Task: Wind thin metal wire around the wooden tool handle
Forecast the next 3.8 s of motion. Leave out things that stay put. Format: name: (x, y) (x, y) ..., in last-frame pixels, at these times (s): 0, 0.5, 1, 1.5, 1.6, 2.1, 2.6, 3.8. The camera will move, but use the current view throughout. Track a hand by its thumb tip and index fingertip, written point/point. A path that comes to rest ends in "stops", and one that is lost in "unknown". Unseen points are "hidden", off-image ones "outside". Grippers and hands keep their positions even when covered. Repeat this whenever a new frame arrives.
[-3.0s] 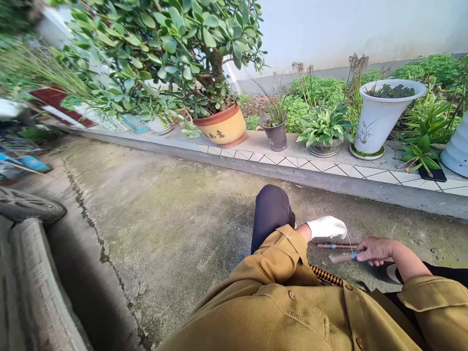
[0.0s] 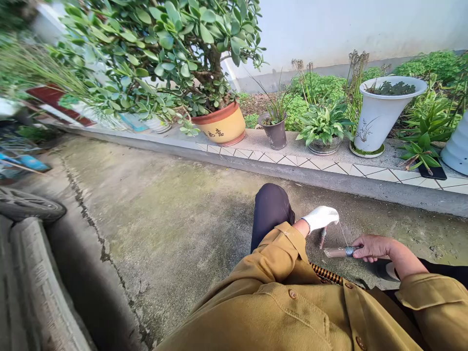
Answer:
wooden-handled tool: (355, 252) (371, 219) (370, 224) (359, 239) (355, 249) (376, 216) (357, 251) (375, 215)
thin metal wire: (343, 234) (354, 225) (349, 230) (345, 234) (344, 235) (357, 219) (348, 240) (355, 215)
brown stick wire spool: (323, 235) (323, 229) (319, 229) (319, 228) (319, 228) (316, 229) stops
left hand: (337, 220)/(337, 225) (349, 234)/(347, 241) (343, 224)/(343, 229) (345, 231)/(344, 235) (340, 224)/(341, 228) (350, 237)/(349, 242) (343, 232)/(343, 236) (347, 230)/(347, 236)
right hand: (352, 260)/(358, 261) (365, 220)/(370, 225) (366, 226)/(366, 231) (356, 244)/(359, 244) (351, 257)/(355, 257) (368, 212)/(369, 219) (355, 262)/(361, 260) (370, 210)/(370, 218)

